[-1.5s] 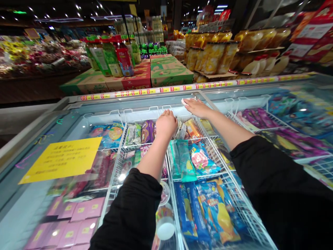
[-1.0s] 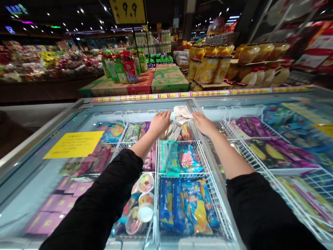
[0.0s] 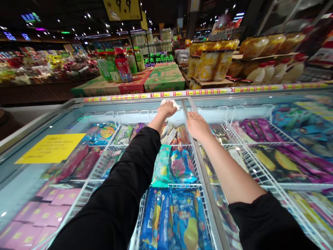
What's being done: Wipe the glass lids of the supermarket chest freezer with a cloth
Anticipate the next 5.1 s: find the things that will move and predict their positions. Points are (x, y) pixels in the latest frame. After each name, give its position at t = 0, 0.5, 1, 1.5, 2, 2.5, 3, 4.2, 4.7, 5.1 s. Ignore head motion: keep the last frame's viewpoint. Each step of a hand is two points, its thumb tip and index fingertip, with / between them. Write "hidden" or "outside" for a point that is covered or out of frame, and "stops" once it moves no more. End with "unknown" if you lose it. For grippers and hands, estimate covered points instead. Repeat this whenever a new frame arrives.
white cleaning cloth: (170, 104) (174, 102) (175, 103) (179, 104) (183, 105) (188, 101) (187, 99) (193, 107) (188, 104) (190, 109)
right hand: (187, 120)/(185, 111) (188, 120)/(189, 113) (188, 120)/(190, 113) (190, 119)/(195, 111) (195, 120)/(192, 114) (197, 120)/(191, 113) stops

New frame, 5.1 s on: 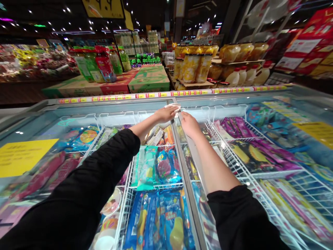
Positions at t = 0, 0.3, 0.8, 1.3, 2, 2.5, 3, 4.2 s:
white cleaning cloth: (174, 109) (172, 102) (176, 110) (172, 108) (166, 105) (159, 110) (169, 110) (174, 115)
left hand: (175, 113)/(178, 108) (174, 104)/(175, 100) (177, 113)/(181, 108) (174, 113)/(177, 108) (170, 107)/(172, 102) (162, 113)/(165, 108) (171, 115)/(175, 110) (174, 120)/(179, 114)

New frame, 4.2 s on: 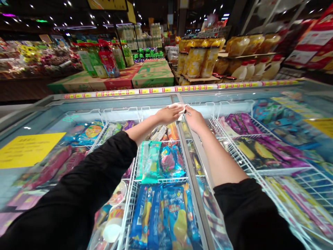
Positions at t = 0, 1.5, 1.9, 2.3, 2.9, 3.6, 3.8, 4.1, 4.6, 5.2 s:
white cleaning cloth: (178, 110) (172, 116) (177, 128) (170, 120) (166, 123) (173, 143) (172, 142) (191, 155) (183, 140) (185, 136)
left hand: (179, 115)/(183, 109) (174, 121)/(177, 114) (179, 133)/(183, 124) (175, 124)/(176, 116) (173, 131)/(174, 120) (178, 152)/(183, 139) (177, 151)/(181, 138) (194, 168)/(195, 149) (189, 150)/(190, 136) (187, 145)/(192, 133)
right hand: (186, 114)/(182, 106) (197, 140)/(188, 128) (199, 147)/(189, 132) (198, 150)/(190, 134) (198, 149)/(191, 134) (201, 144)/(193, 133) (203, 144)/(195, 133) (202, 144)/(194, 133) (202, 145)/(193, 135) (201, 149)/(193, 134)

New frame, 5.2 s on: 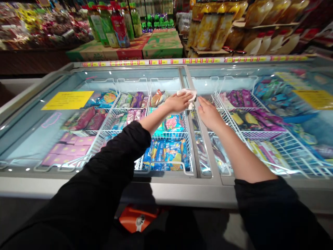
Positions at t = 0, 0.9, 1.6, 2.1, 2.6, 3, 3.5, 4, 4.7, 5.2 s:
white cleaning cloth: (187, 97) (178, 95) (183, 107) (181, 112) (182, 130) (194, 154) (200, 152) (199, 152) (123, 164) (121, 161)
left hand: (188, 103)/(193, 96) (182, 101)/(185, 93) (187, 116)/(191, 106) (185, 121)/(189, 109) (179, 142)/(189, 130) (186, 166)/(200, 155) (193, 166)/(207, 154) (194, 166)/(207, 154) (124, 179)/(134, 159) (120, 179)/(131, 158)
right hand: (198, 107)/(194, 96) (197, 108)/(193, 98) (198, 107)/(192, 99) (195, 110)/(188, 102) (196, 110)/(189, 102) (195, 109)/(189, 102) (193, 110)/(188, 103) (193, 109)/(188, 104) (172, 152)/(163, 141) (131, 175)/(123, 153)

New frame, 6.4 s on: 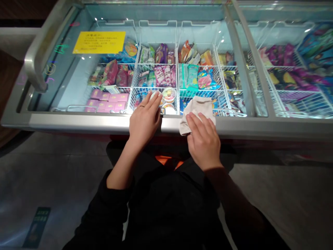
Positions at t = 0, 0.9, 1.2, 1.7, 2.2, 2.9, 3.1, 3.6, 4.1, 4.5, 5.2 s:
white cleaning cloth: (198, 115) (205, 114) (209, 118) (221, 118) (231, 120) (216, 119) (227, 120) (242, 122) (265, 119) (239, 119) (264, 122)
left hand: (156, 111)/(165, 94) (176, 112)/(183, 98) (176, 113)/(183, 101) (178, 114)/(183, 103) (178, 115)/(184, 104) (190, 113)/(194, 103) (198, 114)/(203, 103) (197, 116)/(203, 104) (215, 117)/(225, 101) (219, 118)/(226, 102) (222, 118)/(226, 102)
right hand: (189, 132)/(180, 114) (194, 131)/(190, 114) (202, 131)/(194, 117) (210, 131)/(206, 117) (213, 132)/(211, 119) (211, 132)/(207, 119) (214, 132)/(210, 120) (227, 134)/(222, 124) (250, 136)/(244, 122) (231, 139)/(223, 124) (249, 140)/(244, 125)

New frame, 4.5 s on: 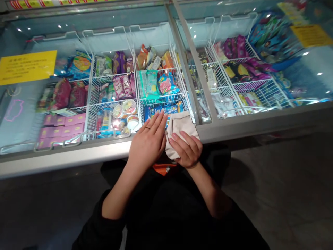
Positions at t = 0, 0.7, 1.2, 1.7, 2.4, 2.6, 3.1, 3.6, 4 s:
white cleaning cloth: (181, 133) (204, 132) (206, 130) (210, 129) (229, 128) (213, 118) (205, 106) (204, 94) (197, 81)
left hand: (165, 133)/(169, 115) (167, 133)/(169, 116) (165, 132)/(169, 116) (191, 128)/(194, 113) (194, 128)/(193, 113) (193, 128)/(193, 113) (194, 128)/(192, 114) (195, 98)/(193, 81) (187, 98)/(187, 84)
right hand: (175, 156)/(168, 140) (195, 152)/(188, 137) (196, 152)/(190, 136) (202, 152)/(196, 135) (220, 143)/(215, 126) (211, 133)/(199, 120) (209, 121)/(193, 110) (204, 110)/(190, 102) (198, 94)/(185, 84)

